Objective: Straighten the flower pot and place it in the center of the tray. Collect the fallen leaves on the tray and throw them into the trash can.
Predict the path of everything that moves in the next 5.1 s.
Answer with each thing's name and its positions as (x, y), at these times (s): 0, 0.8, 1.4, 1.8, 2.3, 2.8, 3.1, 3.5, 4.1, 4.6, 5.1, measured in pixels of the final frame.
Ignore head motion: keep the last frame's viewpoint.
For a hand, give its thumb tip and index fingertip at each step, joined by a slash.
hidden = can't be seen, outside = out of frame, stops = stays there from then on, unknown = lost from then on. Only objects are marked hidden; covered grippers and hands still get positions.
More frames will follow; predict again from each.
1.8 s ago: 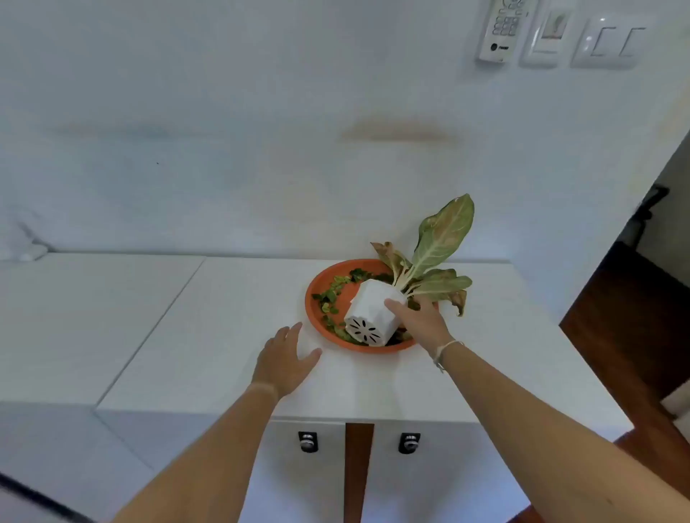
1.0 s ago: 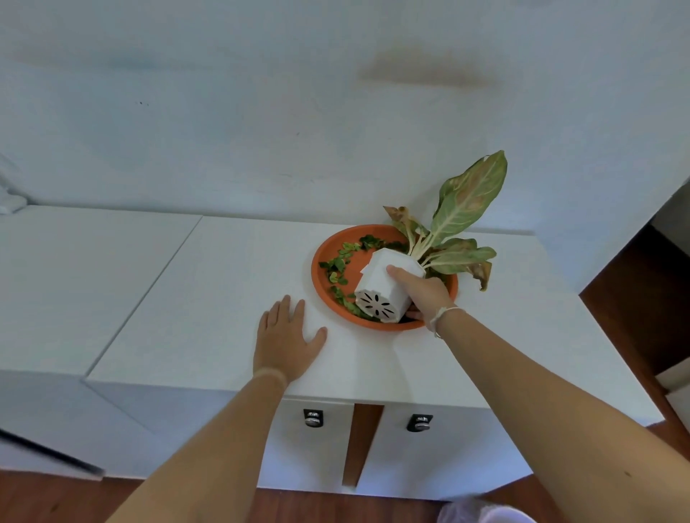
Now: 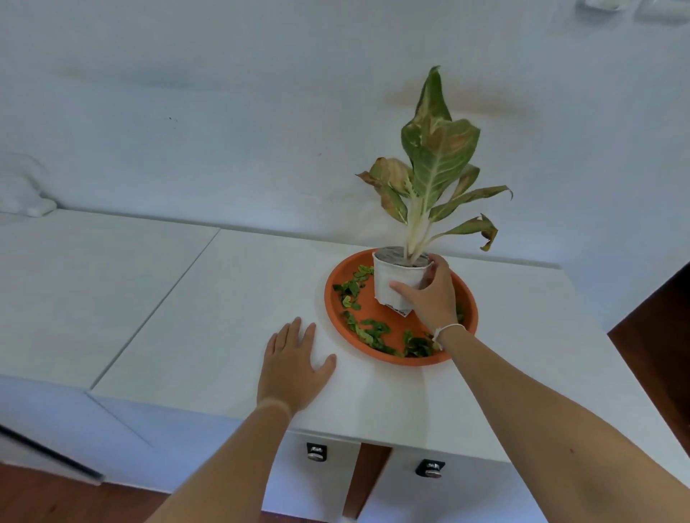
bunch of light green fallen leaves: (363, 327) (363, 327) (363, 327) (363, 327) (363, 327) (363, 327) (363, 327) (365, 320) (369, 322) (377, 331) (374, 331)
bunch of dark green fallen leaves: (418, 345) (418, 345) (418, 345) (418, 345) (418, 345) (418, 345) (418, 345) (417, 340) (417, 336) (413, 339) (403, 340)
left hand: (331, 354)/(310, 317) (333, 354)/(311, 319) (332, 351)/(311, 318) (331, 352)/(311, 318) (331, 353)/(310, 322) (359, 347)/(334, 311) (373, 338)/(350, 300) (379, 340)/(360, 285) (385, 340)/(369, 306) (375, 337)/(386, 332) (367, 328)/(378, 336)
right hand: (390, 283)/(424, 254) (397, 304)/(427, 266) (401, 309)/(430, 264) (402, 309)/(434, 266) (417, 338)/(449, 290) (427, 350)/(455, 303) (415, 344)/(446, 300) (405, 349)/(445, 300) (413, 343)/(430, 337) (418, 344)/(419, 330) (394, 347)/(402, 347)

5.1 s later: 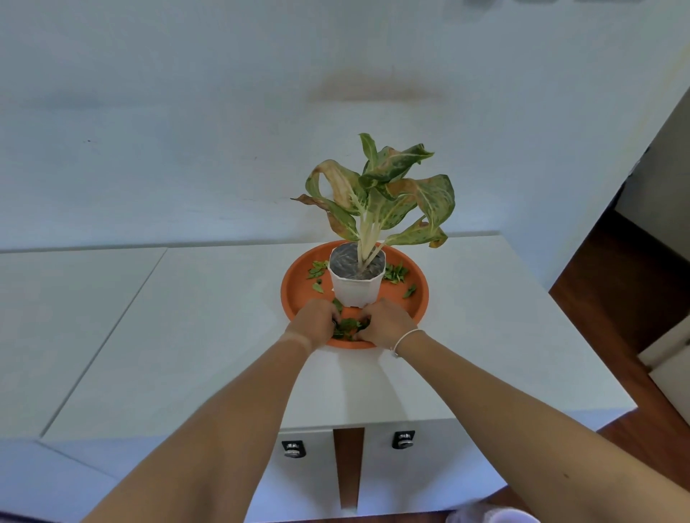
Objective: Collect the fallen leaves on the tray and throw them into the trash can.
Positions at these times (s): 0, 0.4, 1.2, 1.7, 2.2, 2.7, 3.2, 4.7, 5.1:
bunch of light green fallen leaves: (334, 322) (324, 316) (332, 317) (325, 308) (310, 303) (308, 306) hidden hidden hidden
bunch of dark green fallen leaves: (361, 325) (354, 326) (383, 310) (391, 302) (398, 306) (395, 309) hidden (375, 320) (361, 318)
left hand: (327, 320)/(339, 326) (323, 312)/(334, 322) (327, 319)/(339, 318) (320, 298)/(335, 305) (305, 301)/(316, 295) (306, 303)/(312, 296) (326, 289)/(320, 305) (326, 320)/(307, 323) (306, 309)/(308, 318)
right hand: (354, 333)/(363, 332) (363, 324)/(358, 328) (375, 305)/(369, 300) (387, 298)/(384, 288) (400, 302)/(399, 295) (386, 284)/(387, 298) (357, 306)/(380, 321) (371, 316)/(369, 322) (353, 303)/(358, 323)

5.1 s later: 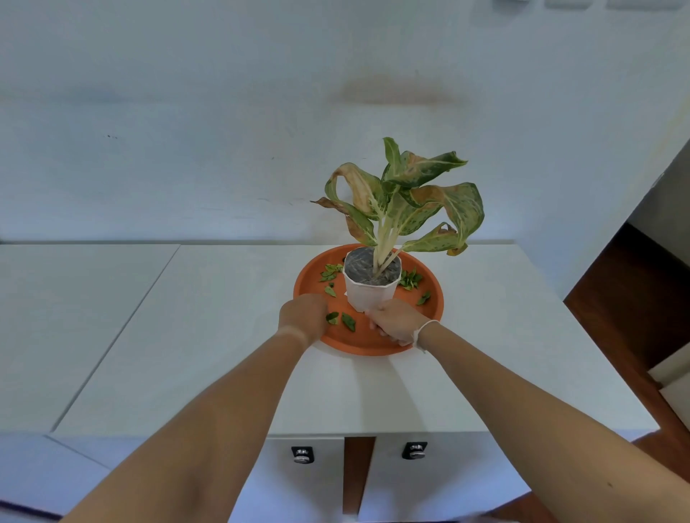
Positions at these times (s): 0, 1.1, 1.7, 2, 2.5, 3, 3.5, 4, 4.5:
bunch of dark green fallen leaves: (375, 324) (340, 318) (333, 318) (336, 323) (354, 318) (408, 319) (421, 326) hidden hidden
left hand: (319, 312)/(321, 322) (298, 303)/(294, 308) (293, 298)/(302, 309) (307, 301)/(308, 300) (310, 306)/(308, 307) (305, 291)/(311, 309) (309, 306)/(319, 312) (303, 317)/(309, 315) (318, 307)/(311, 317)
right hand: (367, 308)/(373, 330) (342, 318)/(342, 322) (332, 324)/(327, 309) (336, 321)/(329, 324) (350, 323)/(349, 331) (395, 309)/(400, 314) (405, 312)/(398, 314) (365, 330)/(380, 328) (372, 321)/(376, 324)

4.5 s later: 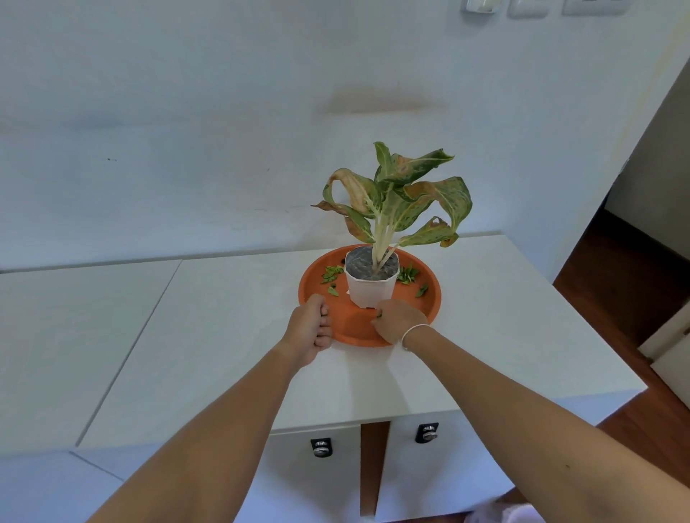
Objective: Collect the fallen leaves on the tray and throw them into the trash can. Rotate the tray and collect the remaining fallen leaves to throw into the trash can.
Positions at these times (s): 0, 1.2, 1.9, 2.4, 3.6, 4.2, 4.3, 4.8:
left hand: (324, 305)/(320, 314) outside (611, 521)/outside (576, 520)/outside (673, 300)/(651, 281) (439, 332)/(425, 306) (416, 334)/(403, 309) (351, 330)/(316, 308)
right hand: (376, 315)/(380, 318) outside outside outside outside (483, 315)/(480, 293) (466, 319)/(465, 298) (443, 316)/(447, 301)

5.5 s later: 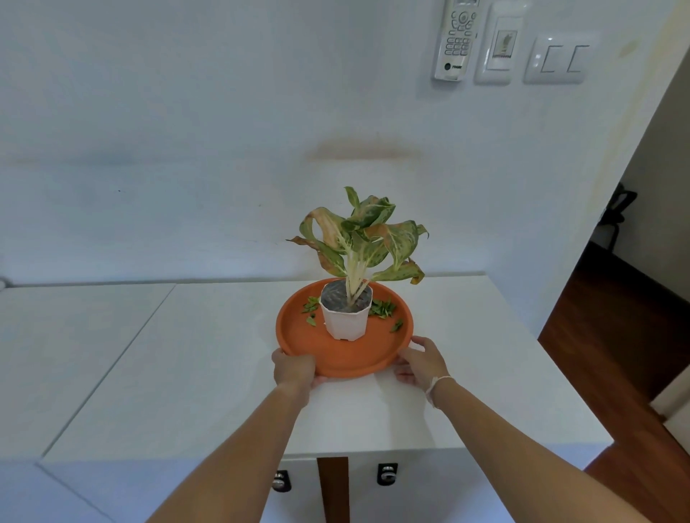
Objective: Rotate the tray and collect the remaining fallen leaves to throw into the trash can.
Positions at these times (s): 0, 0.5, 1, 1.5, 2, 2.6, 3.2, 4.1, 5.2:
round orange tray: (345, 327) (341, 330) (339, 324) (338, 330) (340, 331) (344, 324) (347, 331) (363, 329) (364, 330)
bunch of mixed green fallen leaves: (312, 305) (312, 305) (312, 305) (312, 305) (312, 305) (312, 305) (312, 305) (312, 305) (396, 356)
left hand: (311, 365)/(289, 350) (292, 359)/(281, 343) (320, 365)/(288, 346) (289, 363)/(290, 345) (280, 363)/(262, 349) (310, 360)/(287, 343) (296, 355)/(287, 336) (312, 359)/(305, 337) (331, 349)/(329, 367)
right hand: (398, 351)/(407, 340) (399, 351)/(398, 351) (378, 361)/(374, 356) (395, 355)/(392, 353) (395, 362)/(387, 355) (397, 361)/(391, 360) (405, 359)/(400, 355) (407, 364)/(404, 361) (399, 322)/(382, 312)

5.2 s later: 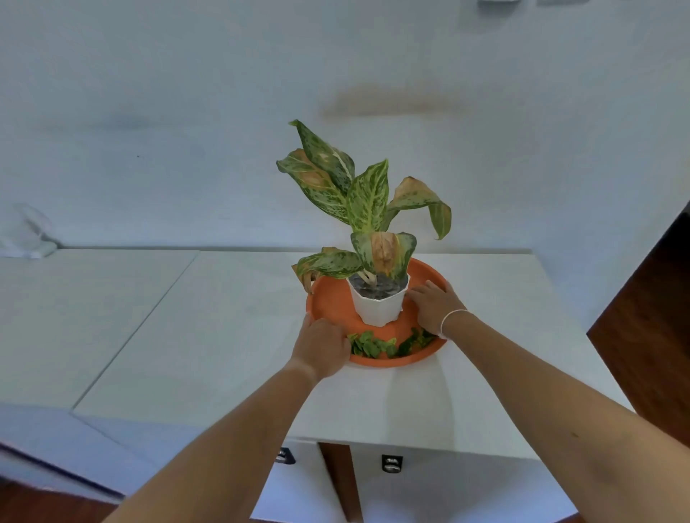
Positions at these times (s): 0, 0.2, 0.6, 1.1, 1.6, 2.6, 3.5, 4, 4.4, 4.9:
bunch of small green fallen leaves: (371, 345) (371, 345) (386, 348) (377, 343) (367, 347) (335, 335) (335, 338) (319, 344) (335, 347) (350, 350)
bunch of mixed green fallen leaves: (415, 341) (417, 340) (423, 342) (401, 345) (387, 354) (369, 354) (397, 345) (403, 345) (392, 346) (380, 347)
left hand: (341, 331)/(340, 348) (346, 329)/(344, 346) (372, 337)/(365, 339) (375, 351)/(380, 333) (360, 339)/(375, 343) (339, 329)/(353, 326) (347, 324)/(360, 313) (334, 332)/(348, 324) (343, 320)/(349, 336) (352, 340)/(357, 344)
right hand: (420, 305)/(403, 292) (423, 306)/(408, 295) (428, 311)/(432, 321) (390, 348)/(414, 340) (409, 334)/(404, 339) (392, 346)/(377, 349) (414, 330)/(403, 317) (419, 305)/(418, 324) (407, 330)/(424, 346) (372, 348)/(399, 349)

